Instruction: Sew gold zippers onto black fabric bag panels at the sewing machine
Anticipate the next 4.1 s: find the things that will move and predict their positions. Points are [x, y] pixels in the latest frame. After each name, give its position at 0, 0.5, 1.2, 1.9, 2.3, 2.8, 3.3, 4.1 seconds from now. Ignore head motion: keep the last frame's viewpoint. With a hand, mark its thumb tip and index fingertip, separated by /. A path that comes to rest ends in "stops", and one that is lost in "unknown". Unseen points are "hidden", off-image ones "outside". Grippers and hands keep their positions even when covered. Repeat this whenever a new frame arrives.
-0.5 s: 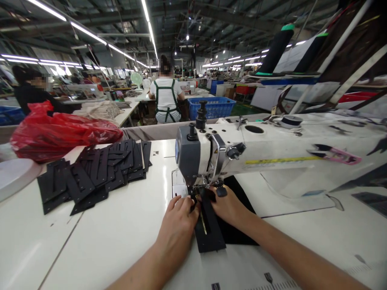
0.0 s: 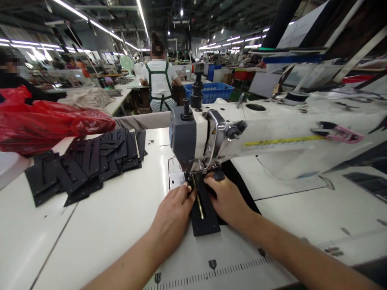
black fabric panel with gold zipper: [212, 205] [222, 197] [222, 192] [223, 178] [222, 175] [215, 176] [223, 171] [219, 172]
left hand: [190, 203]/[199, 194] [194, 218]/[201, 208] [198, 207]/[199, 201] [193, 188]/[198, 184] [189, 188]/[196, 185] [192, 186]/[196, 185] [188, 188]/[195, 185] [187, 184]/[190, 187]
right hand: [206, 190]/[201, 188] [212, 237]/[200, 225] [210, 224]/[197, 219] [203, 196]/[196, 199] [202, 197]/[192, 193] [203, 194]/[193, 192] [204, 182]/[195, 177] [202, 182]/[195, 180]

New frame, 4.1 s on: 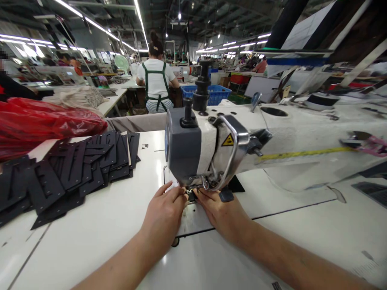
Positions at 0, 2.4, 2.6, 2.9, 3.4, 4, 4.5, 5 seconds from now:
black fabric panel with gold zipper: [223, 185] [238, 215] [239, 225] [230, 212] [229, 216] [237, 218] [233, 215] [231, 215]
left hand: [186, 199]/[189, 203] [252, 258]/[264, 251] [195, 219]/[198, 211] [184, 198]/[188, 199] [186, 207]/[192, 202] [186, 207]/[192, 204] [185, 201]/[189, 201] [184, 198]/[187, 201]

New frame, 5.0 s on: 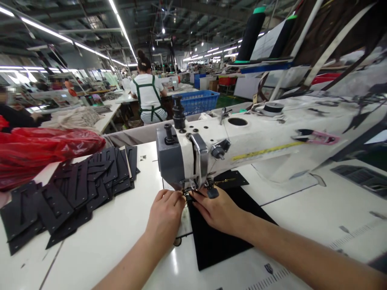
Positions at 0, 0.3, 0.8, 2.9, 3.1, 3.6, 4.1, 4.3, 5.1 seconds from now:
black fabric panel with gold zipper: [225, 211] [227, 213] [225, 212] [228, 237] [227, 233] [229, 232] [230, 235] [232, 235] [223, 234]
left hand: [183, 202]/[186, 204] [182, 201]/[186, 202] [182, 200]/[185, 202] [188, 260]/[203, 261] [188, 240]/[199, 232] [187, 220]/[194, 218] [188, 222]/[195, 219] [189, 221]/[195, 220] [185, 220]/[190, 205]
right hand: [197, 202]/[191, 199] [198, 200]/[190, 199] [197, 197]/[189, 200] [221, 187]/[214, 180] [227, 186]/[217, 180] [228, 180]/[220, 174] [228, 178]/[225, 183] [220, 180]/[220, 180] [203, 219]/[191, 207]

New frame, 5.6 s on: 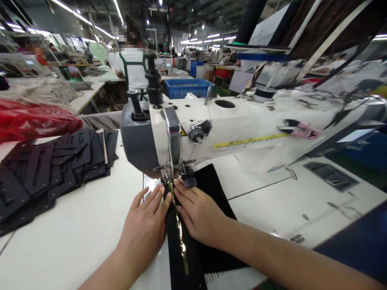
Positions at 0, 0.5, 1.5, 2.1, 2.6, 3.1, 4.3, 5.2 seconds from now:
black fabric panel with gold zipper: [197, 226] [196, 217] [199, 211] [201, 212] [198, 210] [197, 207] [184, 196] [184, 195]
left hand: [164, 209]/[174, 194] [159, 210]/[173, 196] [164, 217]/[173, 209] [164, 249]/[179, 225] [174, 234]/[179, 221] [174, 227]/[177, 216] [164, 201]/[169, 197] [170, 210]/[175, 199]
right hand: [179, 206]/[172, 189] [179, 207]/[169, 192] [184, 232]/[175, 225] [183, 278]/[176, 251] [188, 250]/[177, 238] [183, 219]/[176, 198] [178, 189]/[173, 183] [179, 190]/[176, 184]

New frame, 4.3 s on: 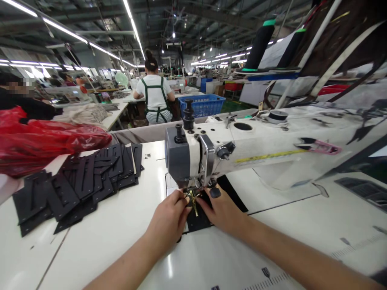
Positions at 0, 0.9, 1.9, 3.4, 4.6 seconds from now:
black fabric panel with gold zipper: [207, 206] [207, 205] [208, 202] [215, 196] [214, 189]
left hand: [189, 209]/[192, 207] [195, 218]/[199, 209] [197, 234]/[196, 212] [192, 221]/[197, 214] [190, 209]/[193, 201]
right hand: [201, 199]/[196, 193] [202, 201]/[199, 194] [201, 202]/[199, 195] [206, 218]/[197, 206] [200, 203]/[193, 198]

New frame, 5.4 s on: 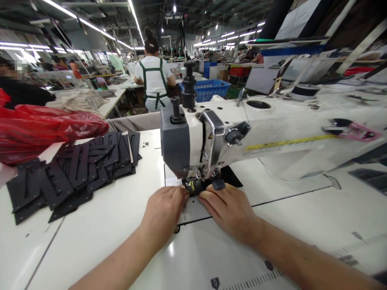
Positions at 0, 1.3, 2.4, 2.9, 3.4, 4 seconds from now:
right hand: [205, 196]/[201, 195] [199, 193]/[190, 189] [200, 191]/[192, 186] [199, 189]/[191, 187] [199, 189]/[190, 187] [197, 188]/[188, 189]

